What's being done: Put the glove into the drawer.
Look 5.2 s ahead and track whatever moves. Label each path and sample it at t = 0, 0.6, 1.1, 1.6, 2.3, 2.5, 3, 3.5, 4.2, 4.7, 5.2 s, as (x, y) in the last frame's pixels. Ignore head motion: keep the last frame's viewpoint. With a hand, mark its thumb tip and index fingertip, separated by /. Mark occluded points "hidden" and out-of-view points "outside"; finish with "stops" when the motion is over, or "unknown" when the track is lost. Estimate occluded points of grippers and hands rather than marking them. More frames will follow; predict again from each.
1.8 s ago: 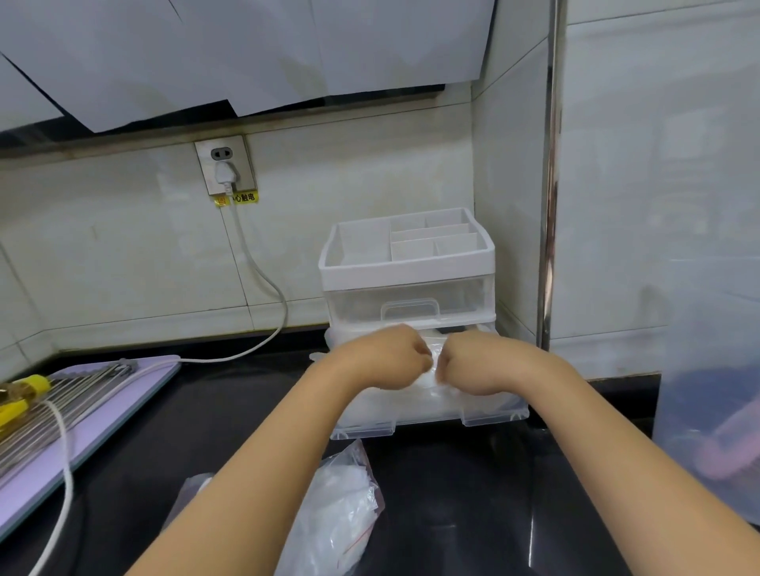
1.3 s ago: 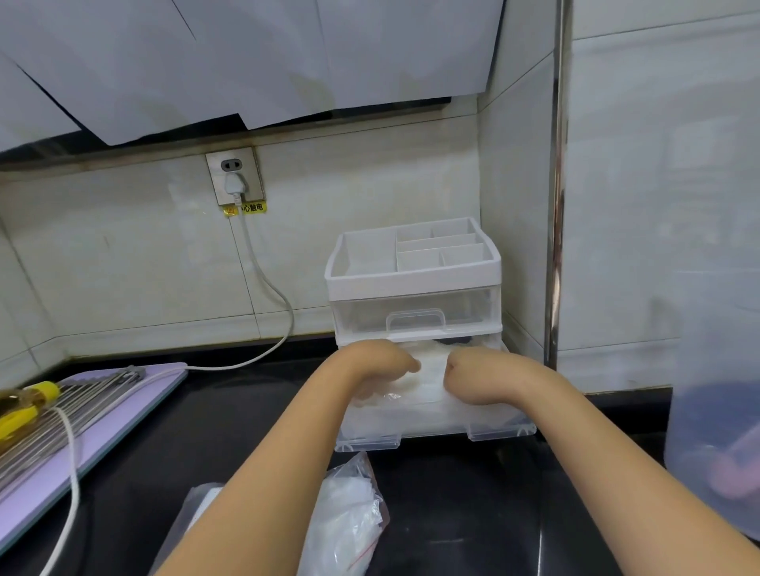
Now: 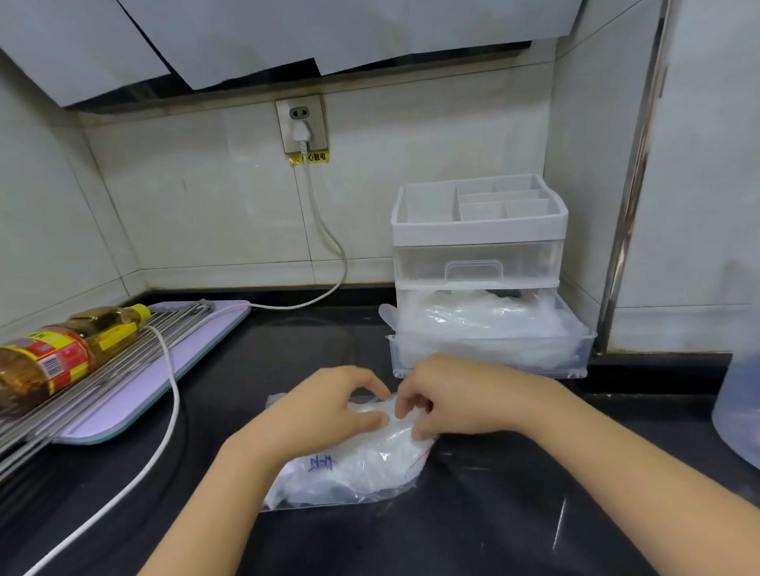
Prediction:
clear plastic glove: hidden (391, 422) (449, 316) (497, 355) (489, 291) (486, 288) (503, 298) (495, 315) (488, 315) (477, 315) (473, 315)
clear zip bag of gloves with blue writing: (344, 461) (340, 458) (346, 453) (375, 434) stops
left hand: (387, 416)/(396, 395) (401, 456)/(401, 409) (395, 423)/(392, 397) (482, 319)/(473, 294) (502, 241)/(474, 241) (439, 265)/(439, 253) (480, 319)/(469, 316) (483, 336)/(477, 330) (491, 353)/(473, 339) (469, 297)/(433, 295) (476, 326)/(439, 349)
right hand: (407, 429)/(389, 409) (385, 404)/(378, 408) (477, 216)/(483, 259) (478, 231)/(498, 261) (509, 251)/(521, 271) (530, 270)/(552, 294) (502, 297)/(540, 304) (476, 296)/(480, 311) (524, 325)/(518, 333) (522, 315)/(521, 319) (499, 294)/(492, 306)

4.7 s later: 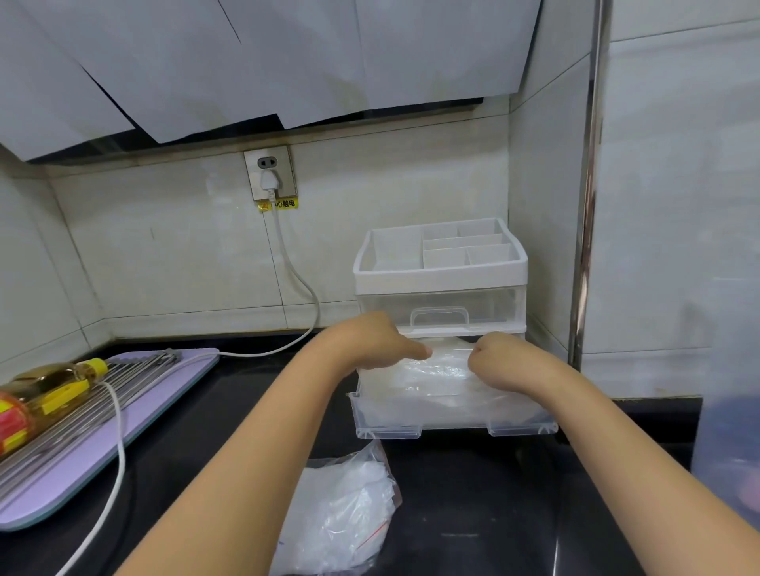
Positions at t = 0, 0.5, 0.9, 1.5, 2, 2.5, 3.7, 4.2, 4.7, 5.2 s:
clear plastic glove: hidden hidden hidden hidden hidden (368, 501) (392, 378) (421, 356) (438, 353) (443, 367)
clear zip bag of gloves with blue writing: (323, 515) (323, 515) (323, 515) (289, 546) (280, 541) (281, 543) (334, 509) stops
left hand: (432, 348)/(399, 344) (438, 380)/(404, 404) (400, 350)/(403, 338) (332, 487)/(362, 459) (340, 512)/(369, 493) (379, 539)/(371, 501) (339, 427)/(336, 448) (431, 379)/(421, 339) (388, 308)/(368, 332) (418, 339)/(401, 342)
right hand: (489, 364)/(487, 369) (462, 344)/(457, 356) (429, 411)/(420, 424) (349, 519)/(352, 502) (346, 517)/(364, 498) (357, 490)/(376, 492) (437, 268)/(439, 282) (410, 277)/(423, 287) (513, 304)/(521, 323) (487, 370)/(477, 380)

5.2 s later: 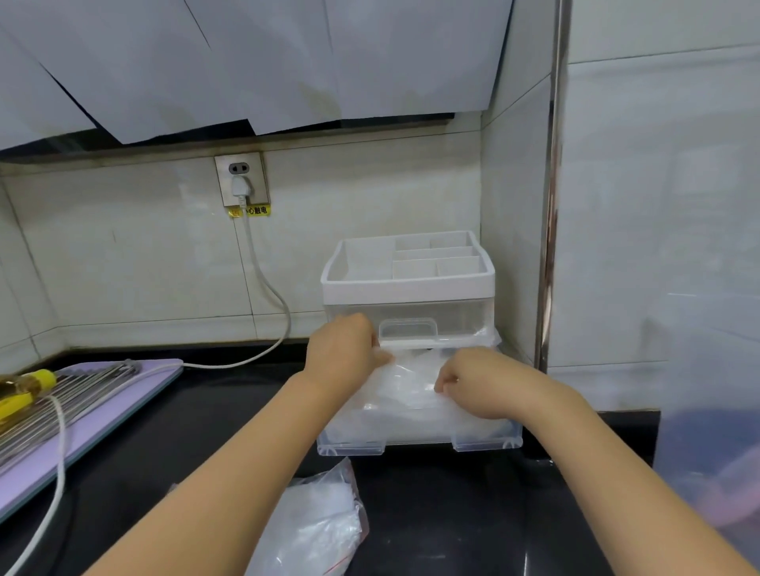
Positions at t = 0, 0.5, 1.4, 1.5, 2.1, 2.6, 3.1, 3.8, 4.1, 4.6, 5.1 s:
clear zip bag of gloves with blue writing: (297, 525) (297, 525) (297, 525) (297, 525) (297, 525) (238, 569) outside (242, 573) (251, 566) (252, 561) (237, 562)
left hand: (386, 351)/(368, 354) (408, 396)/(429, 399) (413, 375)/(383, 366) (413, 367)/(387, 365) (358, 331)/(365, 348) (308, 486)/(300, 484) (322, 553)/(328, 486) (321, 553)/(323, 517) (305, 521)/(300, 514) (304, 486)/(308, 495) (336, 555)/(332, 509)
right hand: (454, 383)/(445, 394) (449, 390)/(436, 400) (446, 381)/(445, 398) (447, 381)/(446, 400) (444, 348)/(455, 368) (321, 469)/(327, 475) (315, 526)/(317, 526) (323, 491)/(312, 501) (313, 469)/(301, 466) (310, 466)/(315, 482) (355, 539)/(326, 499)

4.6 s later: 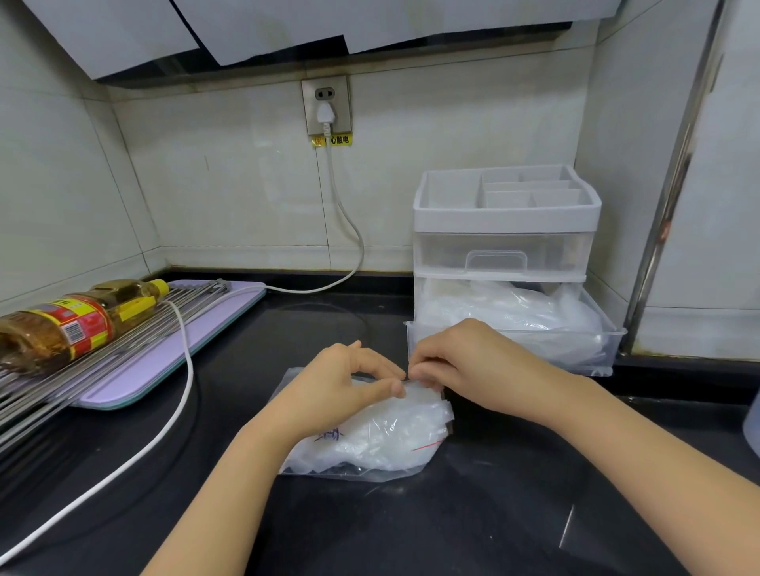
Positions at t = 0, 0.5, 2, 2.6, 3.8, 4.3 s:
clear plastic glove: hidden hidden (426, 372) (483, 380) (578, 343) (543, 295)
clear zip bag of gloves with blue writing: (362, 433) (347, 434) (364, 436) stops
left hand: (404, 383)/(406, 392) (431, 440)/(425, 407) (415, 420)/(369, 415) (432, 355)/(412, 308) (563, 281)/(504, 224) (467, 217)/(474, 232)
right hand: (410, 367)/(412, 382) (447, 432)/(422, 397) (421, 312)/(428, 332) (441, 296)/(450, 314) (581, 147)/(575, 181) (583, 200)/(576, 187)

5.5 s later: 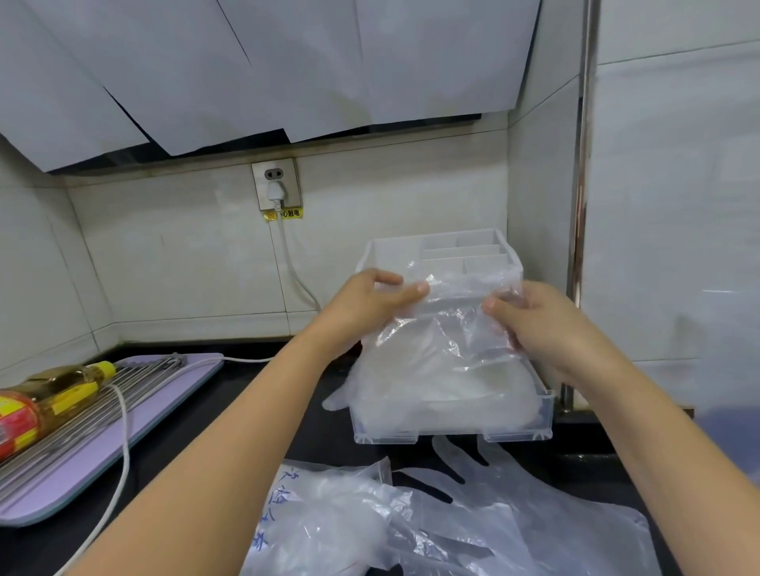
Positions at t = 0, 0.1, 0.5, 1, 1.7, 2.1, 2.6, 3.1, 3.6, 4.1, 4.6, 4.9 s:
clear plastic glove: (433, 344) (433, 361) (457, 366) (458, 375) (445, 378) (419, 371) (419, 371) hidden hidden hidden hidden hidden
clear plastic glove: (451, 540) (451, 540) (451, 540) (451, 540) (451, 540) (451, 540) outside (420, 381) (418, 363) (474, 370) (465, 375) (445, 385)
left hand: (426, 282)/(407, 282) (425, 330)/(409, 313) (427, 319)/(433, 309) (454, 384)/(456, 378) (434, 403)/(423, 390) (456, 438)/(456, 396) (410, 564)/(442, 543) (373, 361)/(394, 385) (385, 297)/(388, 320) (450, 356)/(465, 369) (454, 391)/(437, 384) (448, 390)/(451, 374)
right hand: (485, 300)/(486, 319) (490, 306)/(500, 329) (500, 345)/(517, 361) (480, 327)/(472, 329) (483, 382)/(471, 392) (446, 370)/(461, 380) (438, 416)/(431, 401) (470, 277)/(434, 333) (476, 310)/(494, 336) (510, 343)/(512, 353) (500, 352)/(498, 343) (467, 369)/(437, 382)

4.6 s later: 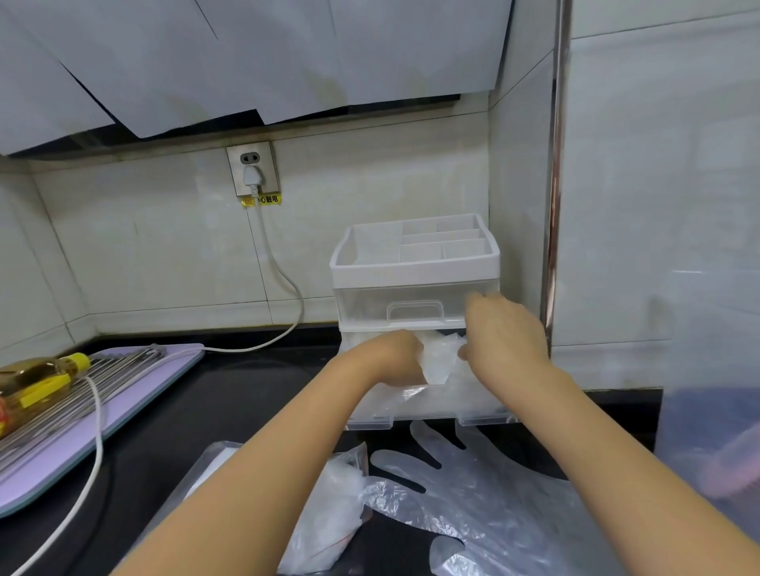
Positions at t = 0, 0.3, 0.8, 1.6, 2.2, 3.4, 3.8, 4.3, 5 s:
clear plastic glove: (439, 360) (420, 370) (425, 356) (413, 361) (452, 364) hidden hidden hidden hidden
clear plastic glove: (499, 505) (499, 505) (499, 505) (499, 505) (499, 505) (417, 345) (428, 357) (416, 358) (423, 364)
left hand: (430, 376)/(415, 370) (424, 376)/(429, 360) (429, 371)/(418, 389) (379, 362)/(389, 330) (435, 387)/(436, 365) (370, 277)/(366, 301) (388, 346)/(375, 350) (384, 338)/(376, 337) (426, 391)/(415, 366)
right hand: (476, 337)/(474, 328) (442, 354)/(412, 367) (434, 371)/(447, 395) (466, 359)/(465, 365) (467, 344)/(491, 364) (471, 292)/(475, 293) (473, 316)/(487, 299) (449, 354)/(464, 376) (456, 367)/(437, 379)

